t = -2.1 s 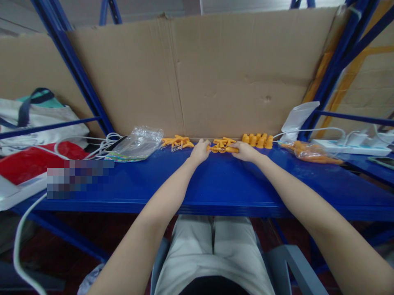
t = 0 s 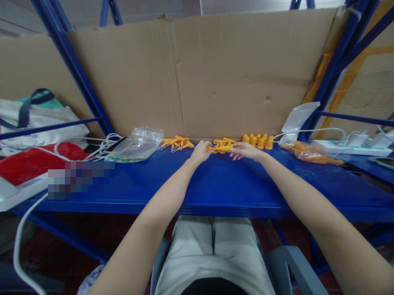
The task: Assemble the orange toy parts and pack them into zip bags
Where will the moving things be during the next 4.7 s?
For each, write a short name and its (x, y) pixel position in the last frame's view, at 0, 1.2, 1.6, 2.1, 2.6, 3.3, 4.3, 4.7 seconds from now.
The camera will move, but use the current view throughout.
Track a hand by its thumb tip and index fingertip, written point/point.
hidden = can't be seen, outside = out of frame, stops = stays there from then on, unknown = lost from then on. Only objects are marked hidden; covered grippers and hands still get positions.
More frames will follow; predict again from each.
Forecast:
orange toy part with curved end: (222, 148) (222, 148) (222, 148) (223, 148) (222, 147) (221, 138) (225, 144) (224, 144)
left hand: (211, 151)/(212, 147) (212, 150)/(213, 147) (212, 151)/(213, 147) (212, 150)/(213, 147) (211, 149)/(212, 146) (207, 149)/(208, 141) (222, 159)/(223, 150) (221, 157)/(221, 149)
right hand: (228, 149)/(227, 147) (229, 141)/(231, 154) (229, 139)/(231, 155) (230, 140)/(230, 153) (229, 143)/(229, 145) (227, 136)/(230, 131) (229, 148)/(225, 141) (228, 152)/(225, 143)

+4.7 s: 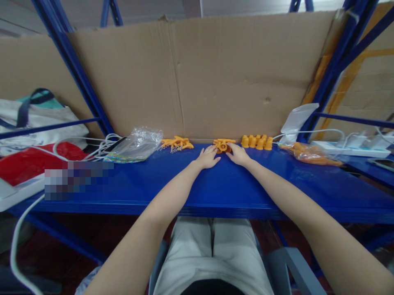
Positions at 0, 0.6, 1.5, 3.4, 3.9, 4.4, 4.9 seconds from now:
clear zip bag with colorful header: (139, 145) (139, 145) (139, 145) (143, 142) (192, 142) (197, 145) (201, 151)
left hand: (220, 158)/(220, 149) (218, 157)/(217, 148) (218, 158)/(218, 149) (143, 141)/(140, 143) (196, 153)/(196, 157) (192, 156)/(195, 160) (190, 163)/(192, 168)

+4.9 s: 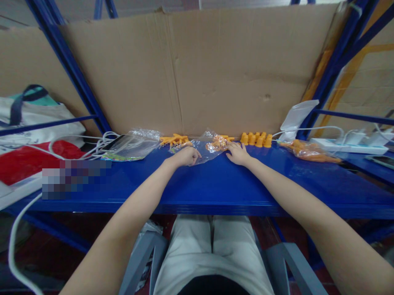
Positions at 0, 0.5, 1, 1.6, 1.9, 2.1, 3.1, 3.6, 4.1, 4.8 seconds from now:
clear zip bag with colorful header: (201, 149) (196, 151) (190, 148) (193, 149) (194, 151) (194, 152) (198, 156) (186, 158) (184, 158) (182, 159)
orange toy part with curved end: hidden hidden hidden hidden hidden hidden hidden (226, 146) (225, 132) (220, 145)
left hand: (189, 161)/(191, 166) (193, 155)/(196, 160) (200, 159)/(199, 159) (189, 158)/(193, 159) (190, 159)/(190, 158) (192, 158)/(190, 158) (215, 164)/(223, 161) (208, 162)/(209, 165) (207, 162)/(214, 160) (201, 154)/(204, 157)
right hand: (227, 153)/(224, 147) (227, 153)/(223, 148) (227, 153)/(224, 148) (227, 153)/(224, 148) (229, 152)/(224, 149) (229, 151)/(226, 150) (226, 149)/(228, 146) (226, 150)/(232, 149) (228, 138)/(231, 137) (225, 144)/(226, 141)

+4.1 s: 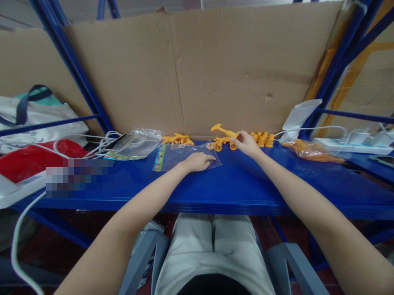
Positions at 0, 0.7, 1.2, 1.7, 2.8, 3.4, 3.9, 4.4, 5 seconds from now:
clear zip bag with colorful header: (186, 157) (184, 158) (189, 155) (190, 155) (193, 155) (201, 153) (202, 154) (204, 156) (201, 153)
orange toy part with curved end: (227, 132) (222, 144) (218, 149) (216, 157) (205, 158) (208, 157) (206, 157) (201, 157) (197, 157)
left hand: (208, 161)/(216, 160) (203, 154)/(205, 156) (209, 151)/(213, 153) (210, 153)/(217, 153) (175, 155)/(173, 152) (184, 150)/(184, 143) (184, 151)/(185, 145) stops
right hand: (230, 138)/(233, 137) (226, 144)/(227, 140) (219, 150)/(217, 146) (216, 163)/(214, 158) (212, 163)/(210, 158) (217, 161)/(213, 155) (213, 163)/(211, 157) (209, 160)/(206, 155) (201, 163)/(202, 160)

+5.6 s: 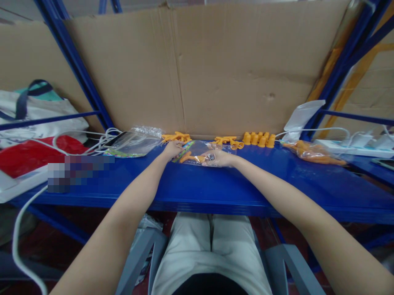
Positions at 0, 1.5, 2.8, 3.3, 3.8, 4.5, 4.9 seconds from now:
left hand: (182, 151)/(186, 145) (182, 144)/(184, 141) (196, 149)/(190, 142) stops
right hand: (201, 165)/(199, 159) (200, 161)/(199, 160) (230, 138)/(226, 136) (223, 149)/(214, 142) (224, 147)/(223, 149) (233, 142)/(232, 139) (234, 132)/(232, 133)

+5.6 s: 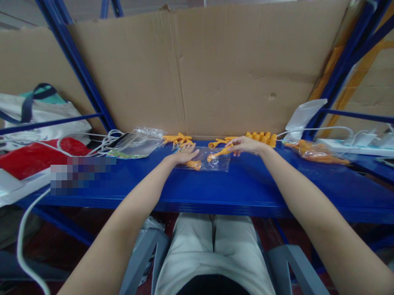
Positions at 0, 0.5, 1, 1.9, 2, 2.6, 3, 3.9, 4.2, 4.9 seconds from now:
orange toy part with curved end: (222, 152) (213, 155) (208, 155) (206, 154) stops
left hand: (200, 149)/(195, 144) (193, 138)/(193, 136) (194, 140)/(199, 140) (197, 140)/(199, 138) (197, 140)/(199, 138) (196, 139)/(200, 142) (193, 136)/(197, 138) stops
right hand: (225, 150)/(223, 149) (217, 155)/(214, 151) (213, 155)/(208, 150) (213, 158)/(211, 150) (214, 157)/(212, 150) (215, 155)/(216, 156) (215, 156)/(213, 157) (210, 162)/(212, 163) (209, 163)/(208, 164) (209, 164)/(207, 165)

